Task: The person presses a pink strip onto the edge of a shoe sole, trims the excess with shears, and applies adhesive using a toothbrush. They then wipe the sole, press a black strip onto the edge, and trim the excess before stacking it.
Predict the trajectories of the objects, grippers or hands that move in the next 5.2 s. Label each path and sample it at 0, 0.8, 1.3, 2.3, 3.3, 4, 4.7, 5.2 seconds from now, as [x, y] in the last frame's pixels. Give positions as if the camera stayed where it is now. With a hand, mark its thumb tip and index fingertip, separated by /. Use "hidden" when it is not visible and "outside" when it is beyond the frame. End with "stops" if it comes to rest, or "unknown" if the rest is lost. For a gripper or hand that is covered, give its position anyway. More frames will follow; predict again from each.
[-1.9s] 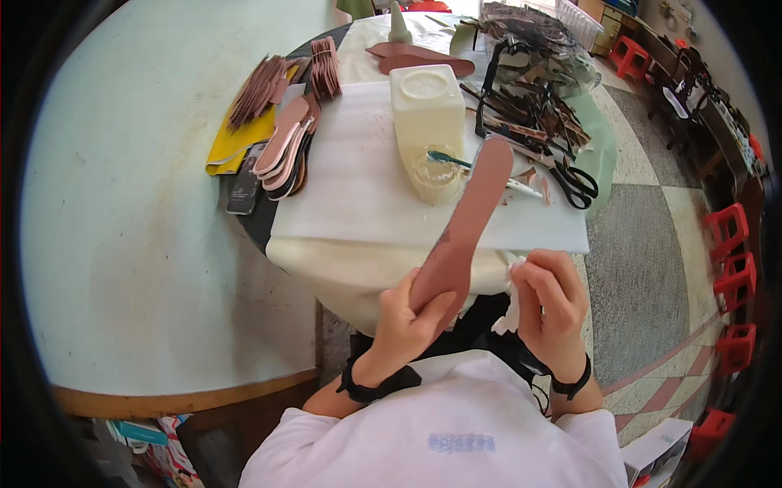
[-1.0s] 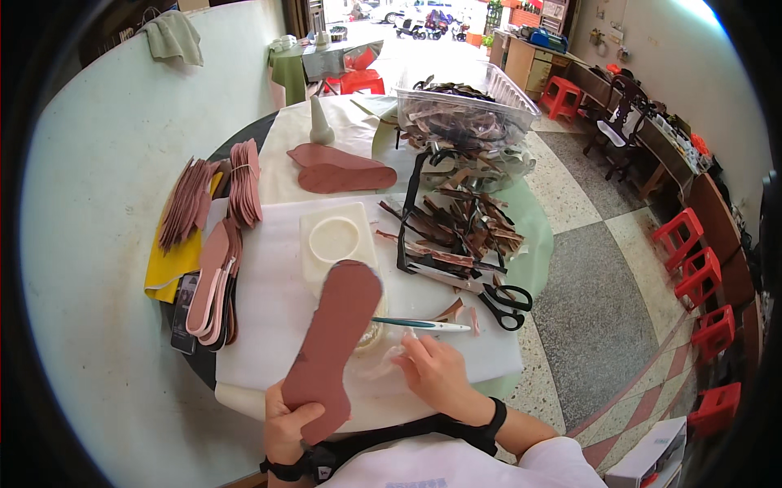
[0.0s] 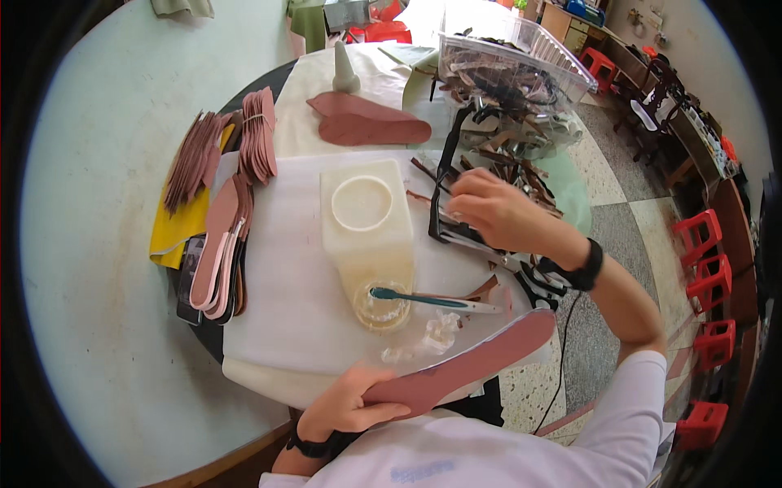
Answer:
reddish-brown shoe sole: [458, 370] [380, 350] [373, 347] [381, 346] [367, 335] [365, 337] [421, 344] [421, 341]
black edging strip: hidden hidden hidden [527, 255] [527, 255] [545, 245] [525, 299] [521, 298]
thin pink strip scrap: hidden hidden hidden [600, 261] [514, 281] [490, 285] stops
left hand: [409, 409]/[407, 392] [344, 401]/[345, 380] [342, 399]/[338, 369] [360, 419]/[355, 394] [356, 408]/[349, 383] [352, 408]/[346, 385] [399, 400]/[395, 376] [401, 397]/[396, 375]
right hand: [471, 219]/[461, 213] [513, 19]/[516, 32] [466, 12]/[481, 48] [584, 237]/[576, 221] [536, 291]/[532, 275] [558, 258]/[563, 255] [541, 342]/[537, 333] [533, 351]/[525, 335]

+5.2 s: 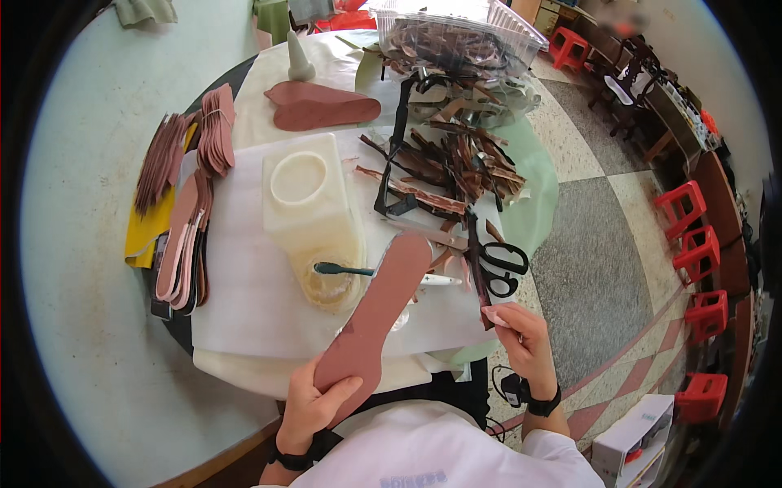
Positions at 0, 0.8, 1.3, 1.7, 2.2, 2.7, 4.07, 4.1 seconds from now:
reddish-brown shoe sole: [375, 320] [378, 318] [377, 324] [404, 333] [385, 315] [401, 298] [440, 317] [440, 318]
black edging strip: hidden hidden hidden [456, 157] [526, 196] [454, 353] [464, 377] [464, 377]
left hand: [359, 380]/[353, 356] [361, 381]/[356, 357] [363, 384]/[356, 364] [383, 389]/[376, 367] [382, 366]/[381, 342] [420, 335]/[414, 311] [425, 365]/[424, 340] [423, 368]/[423, 342]
right hand: [501, 327]/[489, 310] [477, 221]/[472, 197] [460, 143]/[464, 145] [451, 154]/[467, 157] [527, 177]/[525, 178] [454, 361]/[455, 342] [458, 375]/[459, 375] [463, 374]/[463, 374]

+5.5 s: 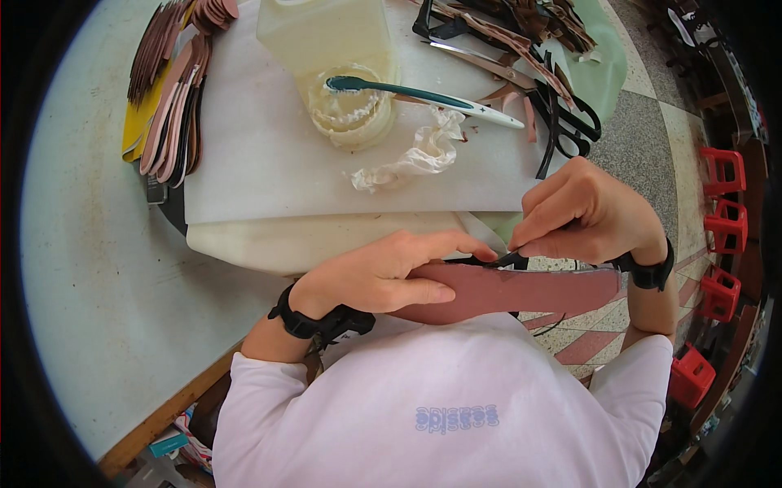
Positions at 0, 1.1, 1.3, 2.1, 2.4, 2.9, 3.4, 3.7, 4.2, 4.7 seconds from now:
reddish-brown shoe sole: [495, 293] [483, 279] [481, 275] [464, 273] [460, 273] [452, 274] [444, 276] [437, 275] [435, 265] [432, 260]
black edging strip: [513, 257] [517, 250] [517, 248] [529, 237] [528, 237] [527, 235] [520, 238] [518, 234] [511, 216] [502, 204]
left hand: [453, 300]/[485, 258] [438, 286]/[477, 252] [440, 287]/[472, 253] [419, 282]/[451, 248] [414, 282]/[446, 248] unknown
right hand: [533, 253]/[520, 247] [544, 238]/[516, 246] [548, 234]/[516, 245] [551, 229]/[534, 233] [551, 226]/[537, 231] [558, 221]/[543, 229] [565, 229]/[539, 231] [574, 223]/[551, 223] [562, 214]/[555, 209] [559, 217]/[558, 207]

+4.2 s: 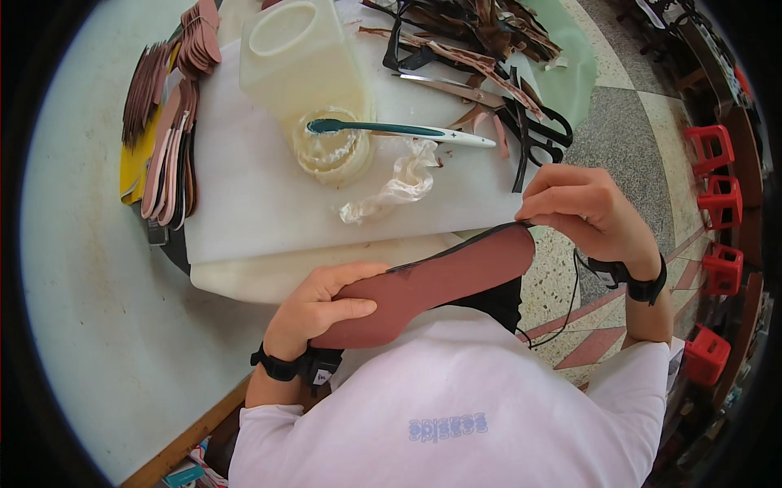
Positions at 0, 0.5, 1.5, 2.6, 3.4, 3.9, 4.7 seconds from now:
reddish-brown shoe sole: [425, 284] [422, 280] [422, 270] [436, 265] [451, 278] [449, 283] [438, 279]
black edging strip: [489, 231] [480, 220] [468, 203] [481, 208] [503, 210] [479, 215] [454, 217]
left hand: [373, 309]/[393, 272] [370, 311]/[389, 274] [376, 304]/[388, 264] [385, 302]/[395, 263] [405, 259]/[419, 268] [419, 293]/[405, 298] [421, 278]/[431, 258]
right hand: [538, 221]/[530, 218] [536, 225]/[533, 216] [533, 235]/[538, 215] [535, 217]/[536, 209] [560, 203]/[554, 202] [532, 208]/[530, 208] unknown

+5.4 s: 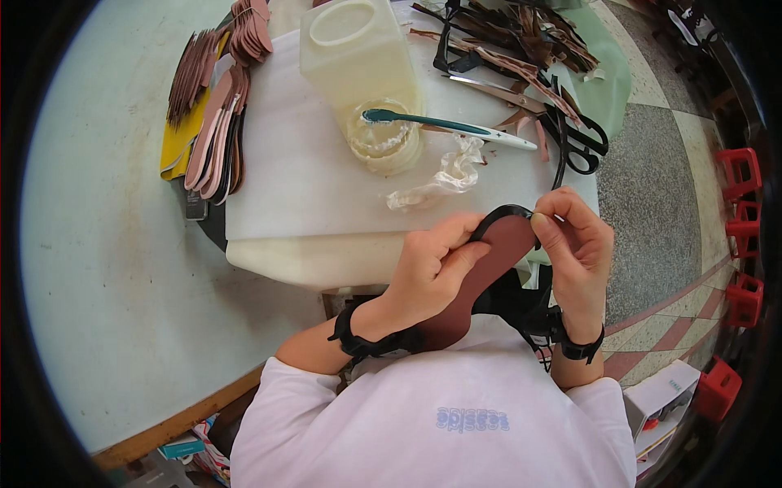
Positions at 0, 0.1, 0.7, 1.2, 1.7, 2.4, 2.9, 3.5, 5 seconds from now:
reddish-brown shoe sole: [474, 274] [474, 274] [473, 276] [467, 277] [463, 274] [450, 260] [479, 241] [484, 229] [464, 193]
black edging strip: [491, 216] [491, 215] [506, 211] [469, 213] [463, 215] [452, 194] [488, 174] [482, 137] [424, 106]
black edging strip: [563, 142] [563, 142] [563, 142] [563, 142] [563, 142] [563, 142] [563, 142] [563, 142] [550, 113]
left hand: [479, 243]/[487, 225] [485, 246]/[495, 223] [489, 213]/[495, 216] [501, 215]/[500, 210] [491, 217]/[488, 219] [449, 223]/[453, 223] [453, 249]/[458, 243] [467, 204]/[492, 205] [436, 181]/[464, 174]
right hand: [537, 220]/[540, 222] [537, 220]/[539, 222] [520, 233]/[520, 226] [506, 245]/[510, 228] [497, 247]/[502, 228] [497, 222]/[496, 209] [539, 199]/[534, 188] [541, 151]/[527, 151] [561, 126]/[566, 116]

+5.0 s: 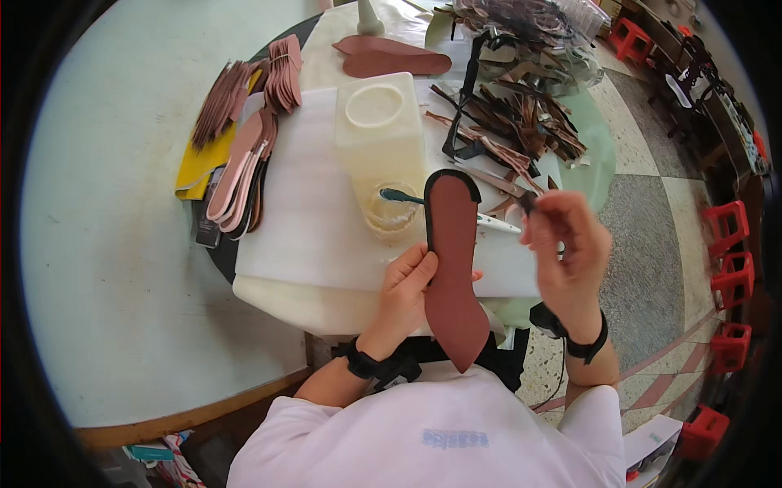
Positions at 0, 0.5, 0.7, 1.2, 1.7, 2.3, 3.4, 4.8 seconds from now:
black edging strip: [429, 189] [431, 194] [433, 193] [429, 194] [431, 187] [436, 189] [432, 203] [429, 206]
black edging strip: [529, 207] [494, 222] [492, 223] [487, 224] [484, 226] [489, 270] [489, 278] [481, 284]
left hand: [431, 254]/[455, 250] [436, 264]/[456, 254] [439, 265]/[454, 255] [435, 262]/[447, 261] [442, 257]/[456, 248] [440, 258]/[459, 253] [434, 273]/[453, 261] [429, 279]/[440, 264]
right hand: [537, 218]/[542, 211] [503, 235]/[504, 228] [496, 235]/[502, 227] [489, 241]/[492, 225] [488, 235]/[488, 213] [491, 241]/[485, 219] [489, 235]/[486, 234] [481, 229]/[479, 241]

